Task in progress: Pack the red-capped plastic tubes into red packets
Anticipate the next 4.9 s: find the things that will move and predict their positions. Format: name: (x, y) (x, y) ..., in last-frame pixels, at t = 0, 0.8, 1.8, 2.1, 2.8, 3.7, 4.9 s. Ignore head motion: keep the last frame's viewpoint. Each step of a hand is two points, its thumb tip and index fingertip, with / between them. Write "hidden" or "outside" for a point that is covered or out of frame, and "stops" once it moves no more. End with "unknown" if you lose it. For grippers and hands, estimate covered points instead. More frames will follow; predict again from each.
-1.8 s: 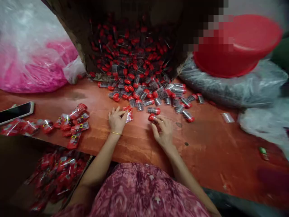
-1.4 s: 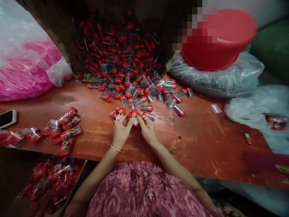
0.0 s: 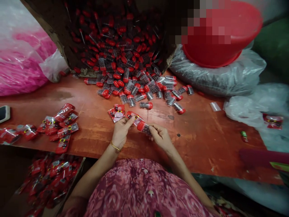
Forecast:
red printed packet: (134, 119) (134, 111) (82, 118) (73, 116) stops
red printed packet: hidden hidden hidden (118, 111) (129, 110) (130, 115) (134, 112)
red-capped plastic tube: (144, 128) (141, 120) hidden hidden hidden hidden hidden
red-capped plastic tube: (146, 105) (146, 105) (144, 105) (147, 112) (148, 113) (149, 119) (139, 119)
left hand: (137, 117)/(134, 121) (143, 115)/(142, 120) (77, 113)/(91, 112) (119, 111)/(116, 107) (129, 116)/(128, 112) (132, 111)/(131, 116) (140, 116)/(138, 117)
right hand: (148, 127)/(143, 130) (146, 121)/(142, 122) (140, 107)/(143, 104) (144, 117)/(145, 117) (133, 115)/(132, 117) (152, 122)/(148, 120) (141, 120)/(140, 120)

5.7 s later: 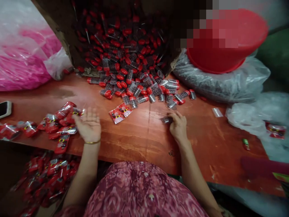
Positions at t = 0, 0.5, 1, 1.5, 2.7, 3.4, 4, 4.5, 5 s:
red printed packet: (125, 109) (126, 110) (126, 110) (132, 112) (134, 117) (139, 121) (135, 116) (136, 118) (86, 112)
red-capped plastic tube: (168, 120) (149, 122) (148, 125) (150, 121) (153, 125) (149, 130) (145, 123) hidden hidden
red-capped plastic tube: hidden hidden hidden hidden hidden hidden hidden (173, 103) (166, 108)
left hand: (78, 111)/(90, 108) (126, 110)/(126, 109) (128, 111)/(126, 109) (133, 114)/(133, 112) (135, 115)/(133, 118) (143, 121)/(140, 122) (145, 120)/(141, 121) (144, 122)/(143, 124) (81, 110)/(92, 108)
right hand: (173, 121)/(166, 116) (152, 123)/(147, 119) (144, 124)/(142, 123) (138, 119)/(136, 117) (152, 127)/(154, 126) (151, 129)/(151, 128) (144, 124)/(145, 124) (142, 123)/(147, 127) (163, 111)/(166, 103)

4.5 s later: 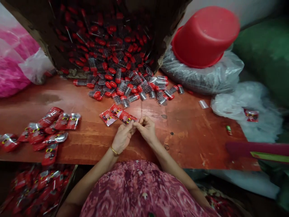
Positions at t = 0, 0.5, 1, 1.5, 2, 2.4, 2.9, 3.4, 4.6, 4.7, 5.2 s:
red printed packet: (128, 118) (74, 117) (82, 124) stops
red printed packet: hidden (117, 111) (118, 110) (124, 111) (127, 116) (128, 115) (129, 118) (131, 120) (127, 116) (128, 114) (126, 119)
red-capped plastic tube: (162, 101) (156, 105) (143, 116) (144, 114) (144, 114) (144, 118) (143, 130) (143, 129) (137, 124) (135, 124) (134, 125)
left hand: (135, 122)/(135, 123) (69, 116)/(81, 112) (119, 112)/(118, 111) (126, 117)/(125, 111) (129, 118)/(127, 120) (127, 114)/(127, 118) (129, 115)/(128, 119) (131, 117)/(131, 122) (137, 118)/(137, 121) (136, 118)/(136, 119) (135, 123)/(136, 123)
right hand: (134, 123)/(140, 126) (155, 109)/(157, 101) (142, 121)/(143, 114) (128, 115)/(127, 115) (134, 118)/(131, 123) (144, 119)/(147, 119) (145, 132)/(145, 129) (145, 130)/(145, 127) (135, 125)/(138, 123) (135, 127)/(136, 123) (132, 128)/(136, 127)

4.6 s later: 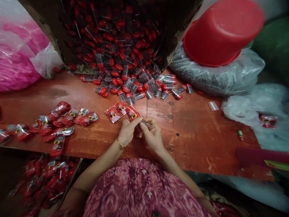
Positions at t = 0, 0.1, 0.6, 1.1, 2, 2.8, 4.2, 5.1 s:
red printed packet: (132, 113) (133, 112) (131, 117) (87, 114) (53, 107) stops
red printed packet: hidden hidden (121, 108) (121, 108) (124, 108) (126, 114) (143, 117) (148, 125)
red-capped plastic tube: hidden hidden hidden hidden (152, 107) (152, 107) (163, 115) (158, 133)
red-capped plastic tube: hidden hidden hidden hidden (136, 97) (149, 105) stops
left hand: (143, 117)/(142, 119) (141, 116)/(141, 117) (140, 121)/(142, 121) (96, 109)/(103, 110) (127, 109)/(125, 105) (127, 113)/(128, 113) (142, 115)/(140, 117) (147, 118)/(145, 120)
right hand: (141, 124)/(143, 122) (140, 125)/(141, 121) (137, 126)/(141, 125) (136, 106)/(138, 99) (133, 103)/(130, 98) (138, 120)/(136, 118) (158, 115)/(158, 119) (157, 132)/(157, 129)

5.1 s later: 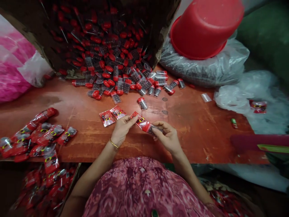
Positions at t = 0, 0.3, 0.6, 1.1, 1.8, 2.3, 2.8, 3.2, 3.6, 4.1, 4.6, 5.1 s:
red printed packet: (141, 122) (138, 116) (140, 113) (141, 109) (138, 109) (137, 109) (138, 105) (139, 109) (133, 109) (136, 112) (134, 112) (132, 112)
red-capped plastic tube: (153, 130) (148, 127) (147, 123) (149, 122) (154, 121) (152, 120) (149, 119) (151, 120) (153, 120) (152, 123) (148, 121) (144, 121)
left hand: (140, 116)/(139, 119) (144, 119)/(141, 116) (142, 116)/(141, 118) (139, 116)/(140, 118) (137, 115)/(136, 115) (137, 110)/(136, 116) (138, 105)/(135, 111) (141, 109)/(137, 115) (132, 107)/(131, 111) (136, 110)/(134, 115) (140, 112)/(137, 114) (140, 112)/(137, 115)
right hand: (151, 129)/(152, 125) (148, 126)/(149, 123) (148, 122)/(149, 121) (150, 121)/(151, 120) (155, 120)/(155, 120) (143, 110)/(144, 114) (151, 113)/(149, 115) (142, 118)/(140, 118) (152, 121)/(154, 116) (154, 129)/(156, 120) (150, 126)/(152, 118) (142, 127)/(144, 121)

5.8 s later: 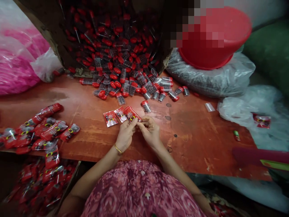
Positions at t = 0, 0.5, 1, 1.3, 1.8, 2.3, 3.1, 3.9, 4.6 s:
red printed packet: (132, 115) (70, 115) stops
red printed packet: (121, 114) (121, 114) (122, 113) (132, 113) (134, 120) (134, 116) (135, 118) (136, 120) (137, 117)
red-capped plastic tube: (146, 107) (143, 112) (146, 115) (148, 114) (148, 114) (151, 118) (147, 132) (148, 132) (147, 127)
left hand: (139, 119)/(138, 121) (106, 111)/(108, 108) (125, 114)/(124, 112) (133, 119)/(130, 112) (135, 120)/(134, 123) (133, 114)/(131, 118) (134, 115)/(133, 119) (136, 118)/(136, 121) (142, 124)/(138, 120)
right hand: (138, 123)/(139, 121) (146, 116)/(144, 109) (145, 118)/(144, 114) (136, 115)/(134, 116) (141, 121)/(138, 126) (151, 121)/(150, 120) (146, 134)/(147, 133) (148, 132)/(148, 133) (147, 127)/(145, 127)

